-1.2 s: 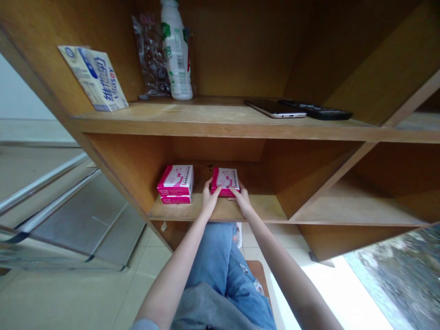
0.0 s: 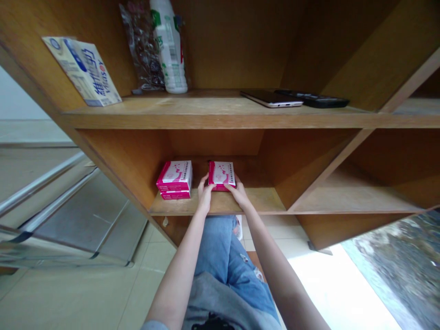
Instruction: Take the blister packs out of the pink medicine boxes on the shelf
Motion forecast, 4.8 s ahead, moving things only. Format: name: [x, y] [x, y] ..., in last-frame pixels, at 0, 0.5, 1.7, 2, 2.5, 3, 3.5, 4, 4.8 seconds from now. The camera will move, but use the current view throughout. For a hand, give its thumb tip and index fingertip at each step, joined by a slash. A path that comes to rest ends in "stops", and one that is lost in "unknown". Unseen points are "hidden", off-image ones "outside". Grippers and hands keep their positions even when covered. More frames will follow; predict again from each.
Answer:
left hand: [214, 184]/[210, 173] [215, 184]/[211, 171] [216, 187]/[211, 171] [216, 188]/[210, 170] [216, 190]/[209, 171] [219, 187]/[211, 171] [218, 189]/[210, 170] [218, 186]/[208, 175] [203, 179]/[210, 178]
right hand: [225, 183]/[229, 170] [224, 184]/[230, 168] [226, 183]/[233, 167] [225, 186]/[231, 168] [225, 189]/[232, 168] [226, 185]/[233, 169] [224, 191]/[233, 169] [224, 186]/[233, 169] [237, 182]/[232, 174]

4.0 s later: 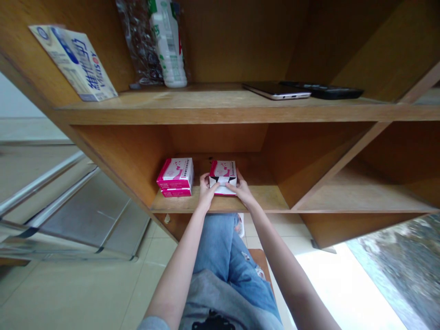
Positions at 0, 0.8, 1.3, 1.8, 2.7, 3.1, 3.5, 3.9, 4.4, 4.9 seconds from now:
pink and white medicine box: [223, 173] [223, 173] [221, 172] [220, 173] [222, 159] [229, 163] [229, 155] [232, 153] [215, 153] [216, 176]
blister tray of dark vials: hidden [217, 179] [214, 181] [213, 183] [221, 183] [225, 184] [226, 181] [227, 182] [239, 190] [242, 181]
folded white paper leaflet: hidden [224, 178] [222, 181] [221, 182] [225, 179] [226, 178] [232, 181] [232, 182] [249, 192] [246, 180]
left hand: [219, 183]/[209, 172] [204, 176]/[211, 175] [206, 177]/[209, 177] [210, 175]/[212, 175] [216, 171]/[206, 158] [220, 173]/[209, 159] [219, 166]/[210, 153] [219, 161]/[211, 149] [202, 156]/[202, 153] [206, 176]/[206, 171]
right hand: [226, 183]/[235, 167] [239, 179]/[234, 171] [228, 192]/[233, 166] [232, 193]/[232, 168] [230, 181]/[226, 181] [230, 182]/[228, 182] [230, 182]/[229, 181] [230, 183]/[228, 179] [244, 198]/[240, 190] [245, 183]/[250, 180]

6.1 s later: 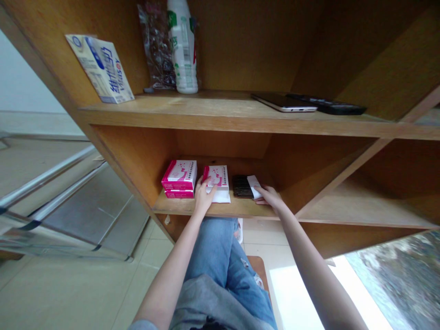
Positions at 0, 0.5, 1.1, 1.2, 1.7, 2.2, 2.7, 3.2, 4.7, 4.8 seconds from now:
pink and white medicine box: [216, 180] [216, 179] [214, 179] [214, 179] [215, 179] [215, 179] [215, 179] [215, 178] [206, 173] [206, 173]
folded white paper leaflet: [254, 186] [254, 186] [268, 193] [270, 192] [270, 196] [268, 186] stops
left hand: [215, 185]/[211, 178] [214, 184]/[207, 174] [212, 184]/[205, 174] [212, 184]/[205, 174] [212, 184]/[205, 173] [212, 184]/[205, 174] [211, 185]/[205, 175] [214, 185]/[211, 176] [172, 182]/[169, 177] [173, 180]/[168, 173]
right hand: [253, 187]/[255, 187] [253, 187]/[254, 189] [269, 189]/[270, 187] [273, 189]/[274, 185] [271, 196]/[273, 193] [270, 194]/[276, 187] [260, 201]/[264, 212] [260, 201]/[263, 213] [186, 190]/[191, 177] [190, 189]/[193, 177]

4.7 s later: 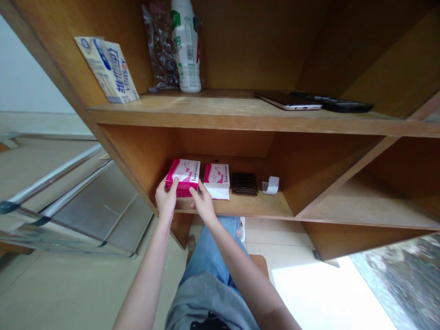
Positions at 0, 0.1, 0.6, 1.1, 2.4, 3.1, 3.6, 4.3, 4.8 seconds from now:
pink and white medicine box: [184, 174] [185, 173] [223, 176] [225, 179] [227, 177] [230, 177] [221, 171] [226, 167] [218, 153]
blister tray of dark vials: hidden hidden hidden hidden hidden [239, 190] [232, 191] [222, 191] [220, 192]
left hand: [176, 180]/[173, 176] [178, 178]/[172, 172] [217, 185]/[206, 172] [218, 193]/[210, 179] unknown
right hand: [190, 188]/[195, 176] [194, 188]/[196, 175] [226, 190]/[241, 176] [230, 194]/[240, 183] [229, 196]/[243, 179] [248, 194]/[246, 181] [240, 191]/[243, 184] [228, 188]/[224, 190] [226, 197]/[221, 193]

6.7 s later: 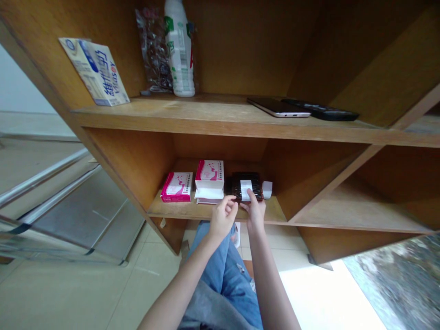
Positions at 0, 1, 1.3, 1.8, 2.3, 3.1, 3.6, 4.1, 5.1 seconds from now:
blister tray of dark vials: [245, 187] [241, 184] [240, 184] [239, 181] stops
folded white paper leaflet: [246, 190] [244, 187] [249, 188] [254, 186] [275, 190] stops
left hand: [236, 203]/[236, 198] [241, 204]/[232, 186] [242, 204]/[231, 185] [248, 205]/[244, 187] [251, 203]/[241, 185] [243, 203]/[240, 196] [241, 203]/[228, 188] [243, 199]/[227, 183] [242, 197]/[225, 187]
right hand: [248, 190]/[252, 188] [245, 185]/[248, 184] [251, 187]/[253, 185] [256, 184]/[256, 182] [277, 190]/[274, 191] [264, 194]/[263, 191] [251, 184]/[250, 180] [250, 180]/[249, 176] [247, 180]/[251, 174]

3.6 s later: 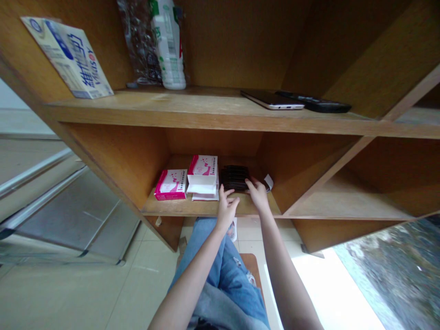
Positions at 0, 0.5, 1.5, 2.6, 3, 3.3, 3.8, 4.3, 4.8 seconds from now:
pink and white medicine box: [171, 184] [171, 184] [171, 184] [171, 184] [168, 188] [165, 200] [181, 190] [221, 187] [228, 192]
left hand: [237, 198]/[223, 184] [238, 194]/[221, 179] [237, 193]/[220, 183] [166, 189]/[157, 185] [164, 194]/[156, 191] [163, 208]/[151, 205] [177, 203]/[163, 197] [212, 203]/[204, 190] [219, 209]/[212, 194]
right hand: [246, 179]/[245, 175] [245, 175]/[244, 171] [242, 175]/[246, 169] [172, 214]/[187, 194] [173, 214]/[184, 197] [171, 215]/[184, 200] [190, 208]/[201, 190] [226, 203]/[238, 190] [232, 210]/[243, 197]

